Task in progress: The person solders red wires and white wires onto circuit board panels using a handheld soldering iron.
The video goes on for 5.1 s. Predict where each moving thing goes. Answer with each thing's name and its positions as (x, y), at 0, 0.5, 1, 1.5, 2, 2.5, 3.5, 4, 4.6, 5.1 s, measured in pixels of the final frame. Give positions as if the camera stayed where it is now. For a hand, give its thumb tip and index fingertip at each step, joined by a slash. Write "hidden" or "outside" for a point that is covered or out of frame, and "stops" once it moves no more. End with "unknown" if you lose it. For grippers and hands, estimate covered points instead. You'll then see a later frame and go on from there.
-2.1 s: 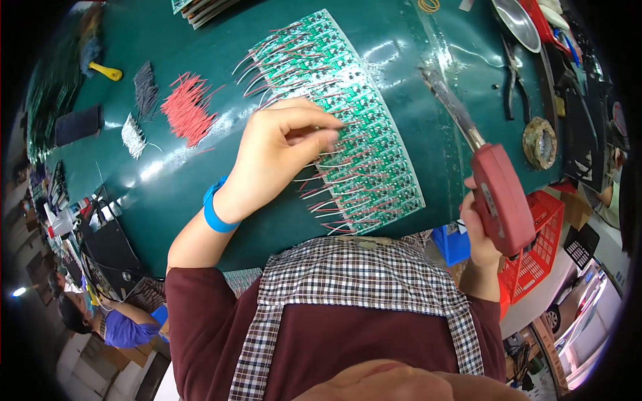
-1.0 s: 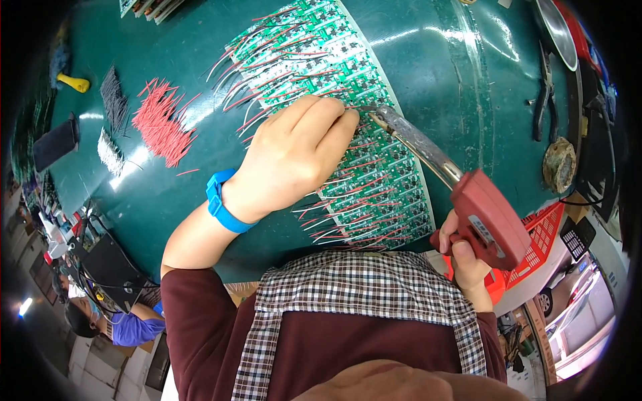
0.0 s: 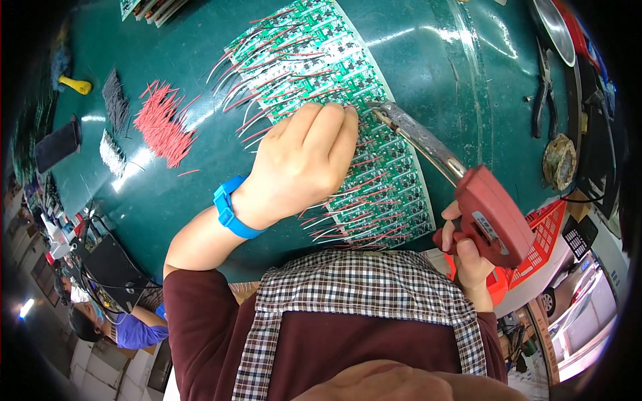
red soldering gun: (485, 202) (480, 197) (478, 197) (489, 201) (488, 210) (479, 215) (480, 213) (486, 216) (478, 225) (474, 224)
left hand: (328, 138)/(350, 110) (328, 138)/(352, 110) (330, 135)/(351, 107) (332, 132)/(347, 108) (334, 137)/(353, 117) (338, 147)/(360, 126) (341, 146)/(360, 125) (341, 147)/(364, 126) (348, 163)/(369, 143) (348, 161)/(368, 141)
right hand: (463, 243)/(459, 192) (460, 235)/(458, 192) (454, 239)/(462, 182) (468, 244)/(467, 188) (469, 252)/(463, 200) (451, 256)/(468, 192) (460, 252)/(462, 198) (469, 258)/(461, 206) (452, 264)/(469, 204) (447, 264)/(466, 205)

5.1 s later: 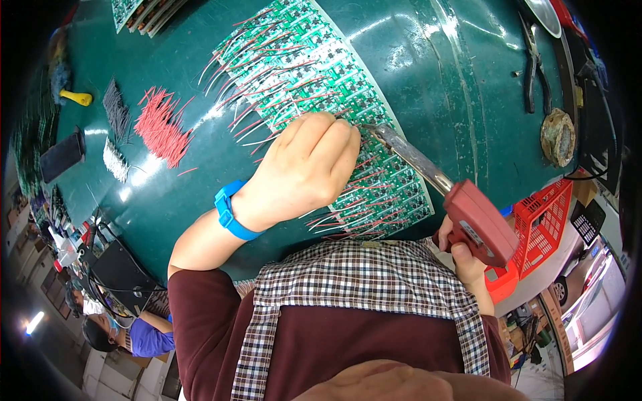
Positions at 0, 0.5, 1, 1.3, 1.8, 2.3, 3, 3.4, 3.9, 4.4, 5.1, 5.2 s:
red soldering gun: (471, 210) (478, 211) (478, 216) (469, 209) (490, 209) (485, 210) (475, 218) (473, 216) (477, 217) (479, 221) (470, 223) (469, 223)
left hand: (336, 152)/(353, 131) (336, 149)/(352, 130) (331, 150)/(353, 126) (335, 149)/(349, 130) (333, 148)/(354, 125) (336, 146)/(348, 130) (341, 160)/(353, 141) (335, 160)/(359, 137) (333, 157)/(356, 134) (338, 157)/(354, 136) (345, 173)/(365, 150) (346, 173)/(365, 151)
right hand: (446, 251)/(463, 191) (462, 251)/(464, 192) (459, 255)/(465, 195) (443, 248)/(459, 185) (472, 248)/(470, 194) (468, 252)/(464, 198) (455, 258)/(465, 193) (450, 257)/(464, 194) (457, 258)/(469, 191) (463, 258)/(459, 205) (452, 261)/(463, 199) (449, 262)/(462, 200)

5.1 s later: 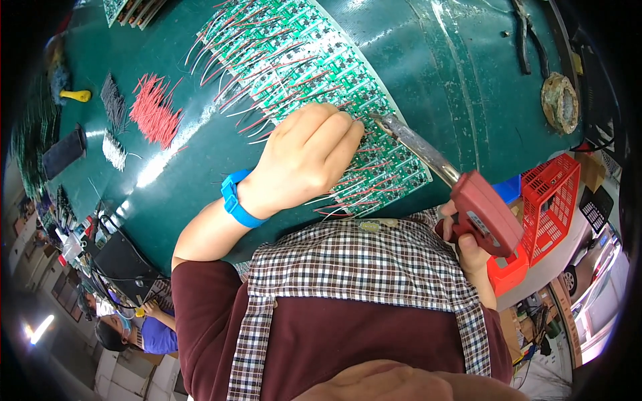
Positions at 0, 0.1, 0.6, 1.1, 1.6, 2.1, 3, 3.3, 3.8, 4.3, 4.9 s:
red soldering gun: (478, 200) (477, 200) (475, 203) (481, 207) (474, 212) (470, 212) (478, 211) (468, 212) (464, 213) (460, 214) (471, 215)
left hand: (341, 148)/(360, 122) (341, 148)/(360, 122) (343, 144)/(354, 123) (341, 141)/(358, 119) (347, 156)/(367, 138) (345, 151)/(365, 133) (337, 142)/(354, 124) (344, 157)/(358, 141) (345, 158)/(361, 143) (346, 157)/(361, 143) (345, 154)/(356, 143)
right hand: (459, 241)/(469, 176) (456, 242)/(467, 177) (452, 242)/(468, 179) (463, 247)/(472, 185) (455, 249)/(464, 189) (444, 247)/(463, 193) (460, 247)/(463, 193) (450, 247)/(457, 193) (442, 250)/(457, 192) (435, 247)/(454, 196) (450, 250)/(461, 192)

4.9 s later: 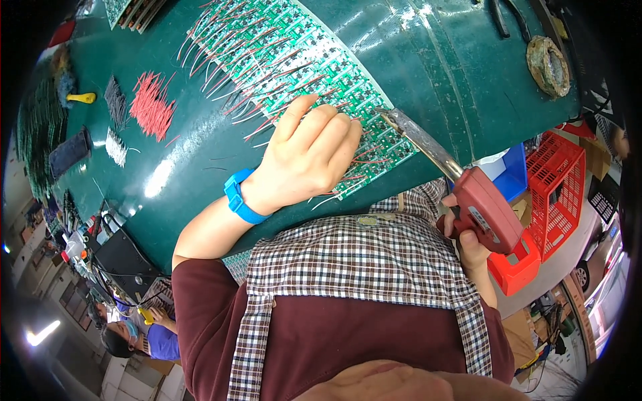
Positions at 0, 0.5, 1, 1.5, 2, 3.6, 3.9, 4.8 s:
red soldering gun: (480, 197) (482, 198) (480, 198) (468, 198) (477, 199) (495, 186) (493, 189) (476, 208)
left hand: (343, 138)/(353, 126) (334, 135)/(347, 122) (333, 139)/(351, 124) (338, 138)/(354, 123) (341, 139)/(359, 122) (236, 152)/(236, 142) (314, 160)/(336, 139) (323, 161)/(343, 142)
right hand: (461, 236)/(467, 177) (468, 235)/(464, 181) (467, 237)/(462, 182) (443, 235)/(460, 177) (464, 239)/(463, 181) (477, 227)/(472, 177) (475, 231)/(470, 180) (455, 246)/(469, 186)

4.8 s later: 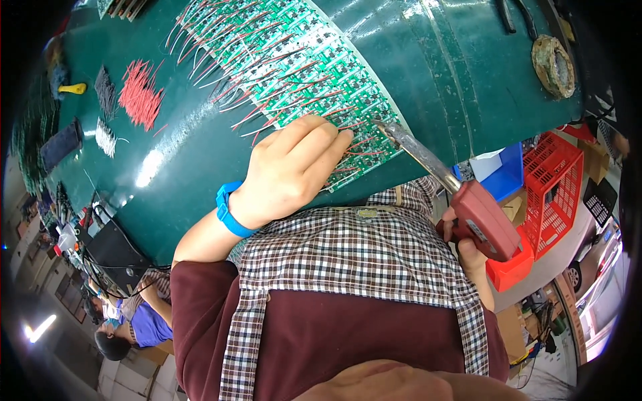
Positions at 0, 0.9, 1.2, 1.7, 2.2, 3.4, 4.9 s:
red soldering gun: (478, 209) (475, 209) (475, 210) (480, 210) (476, 213) (469, 211) (496, 189)
left hand: (320, 153)/(343, 134) (322, 150)/(345, 132) (322, 152)/(345, 132) (319, 150)/(344, 130) (347, 162)/(369, 143) (344, 159)/(359, 136) (114, 115)/(111, 110)
right hand: (455, 247)/(471, 185) (449, 245)/(464, 191) (453, 246)/(468, 185) (459, 247)/(473, 183) (455, 249)/(467, 189) (448, 248)/(460, 192) (485, 229)/(481, 189)

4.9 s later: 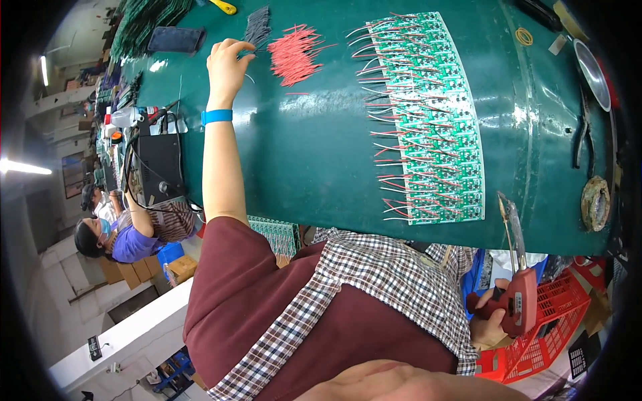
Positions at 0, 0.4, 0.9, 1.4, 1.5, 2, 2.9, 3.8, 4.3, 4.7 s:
red soldering gun: (520, 286) (520, 291) (498, 303) (488, 304) (487, 304) (481, 302) (589, 293) (593, 241) (592, 242) hidden
short white wire: hidden hidden hidden hidden hidden hidden hidden hidden (234, 69) (250, 76)
left hand: (251, 53)/(251, 46) (256, 43)/(255, 41) (433, 222)/(458, 214) (431, 216)/(453, 210) (429, 216)/(452, 210) (429, 216)/(453, 210) (377, 127)/(388, 116) (226, 66)/(225, 62) (226, 66)/(228, 64) (246, 83)/(249, 80)
right hand: (500, 312)/(507, 283) (501, 316)/(507, 285) (476, 327)/(494, 286) (463, 325)/(482, 287) (463, 325)/(484, 286) (456, 322)/(479, 287) (574, 291)/(585, 285) (577, 246)/(589, 236) (578, 246)/(589, 234) (543, 133)/(550, 113)

